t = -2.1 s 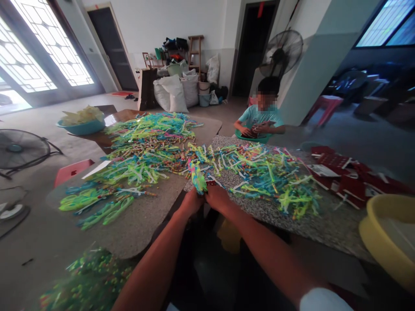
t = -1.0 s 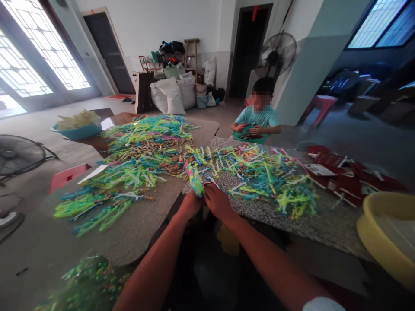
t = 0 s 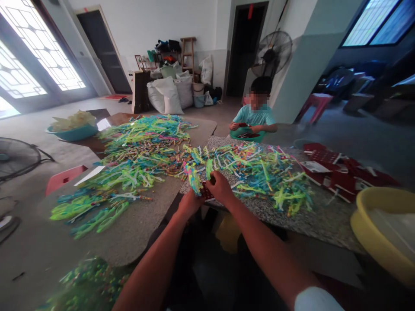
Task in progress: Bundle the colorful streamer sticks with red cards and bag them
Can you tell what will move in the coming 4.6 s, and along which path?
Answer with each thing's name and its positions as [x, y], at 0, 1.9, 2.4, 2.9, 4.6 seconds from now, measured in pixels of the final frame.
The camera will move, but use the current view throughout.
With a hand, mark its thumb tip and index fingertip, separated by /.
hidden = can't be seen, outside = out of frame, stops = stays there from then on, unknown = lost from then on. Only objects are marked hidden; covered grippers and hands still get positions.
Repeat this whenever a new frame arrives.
right hand: [209, 182]/[210, 181] [204, 196]/[202, 196] [204, 173]/[206, 176] [207, 177]/[210, 181] [215, 173]/[216, 172]

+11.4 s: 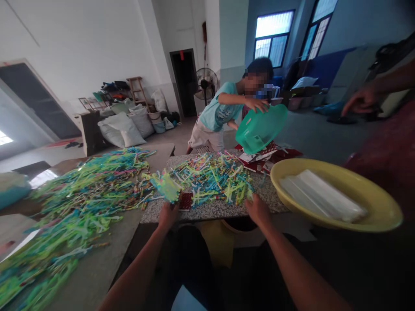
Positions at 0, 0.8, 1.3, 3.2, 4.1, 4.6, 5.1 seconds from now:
bunch of colorful streamer sticks: [169, 187] [174, 193] [176, 194] [180, 194] [178, 193] stops
red perforated card: [184, 201] [188, 206] [187, 207] [190, 205] [186, 209] [187, 205] [188, 204]
yellow-green streamer stick: [250, 194] [217, 179] [202, 194] hidden [193, 198] hidden hidden
left hand: [177, 204]/[175, 204] [180, 213]/[179, 212] [182, 215]/[182, 214] [186, 216]/[184, 214] [183, 214]/[182, 215] stops
right hand: [247, 200]/[249, 197] [220, 186]/[223, 187] [189, 205]/[192, 211] unknown

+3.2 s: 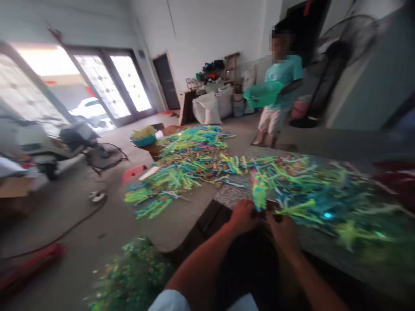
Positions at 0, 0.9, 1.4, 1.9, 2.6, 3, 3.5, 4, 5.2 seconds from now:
bunch of colorful streamer sticks: [259, 191] [258, 189] [257, 189] [256, 188] [247, 193] [249, 193] [252, 193] [251, 193] [247, 191]
pale green streamer stick: hidden hidden hidden hidden hidden [300, 198] [284, 201] hidden hidden
left hand: [259, 218]/[257, 214] [258, 214]/[256, 214] [259, 214]/[256, 214] [258, 214]/[256, 214] [253, 218]/[249, 211] stops

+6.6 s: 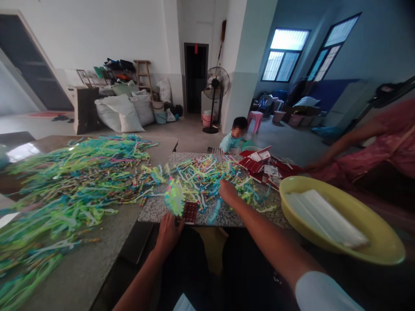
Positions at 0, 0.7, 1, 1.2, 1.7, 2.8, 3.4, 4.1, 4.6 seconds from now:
turquoise streamer stick: hidden [201, 195] [199, 196] [200, 198] [188, 198] [184, 199] [186, 201] [187, 202] [185, 197]
right hand: [222, 187]/[220, 186] [203, 191]/[206, 194] [202, 198]/[203, 196] [203, 199]/[205, 199] [189, 204]/[192, 208] [188, 206]/[188, 207] [188, 205]/[191, 208] [187, 207]/[189, 208] [186, 207]/[185, 207]

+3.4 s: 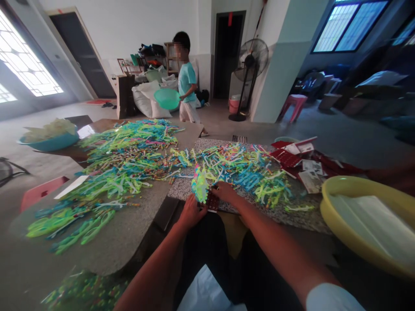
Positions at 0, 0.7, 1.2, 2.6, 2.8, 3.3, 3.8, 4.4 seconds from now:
right hand: [212, 189]/[214, 192] [211, 191]/[212, 192] [210, 190]/[209, 190] [232, 184]/[231, 186] [233, 183]/[232, 185] [229, 183]/[231, 190] [227, 186]/[228, 188] [239, 174]/[242, 174]

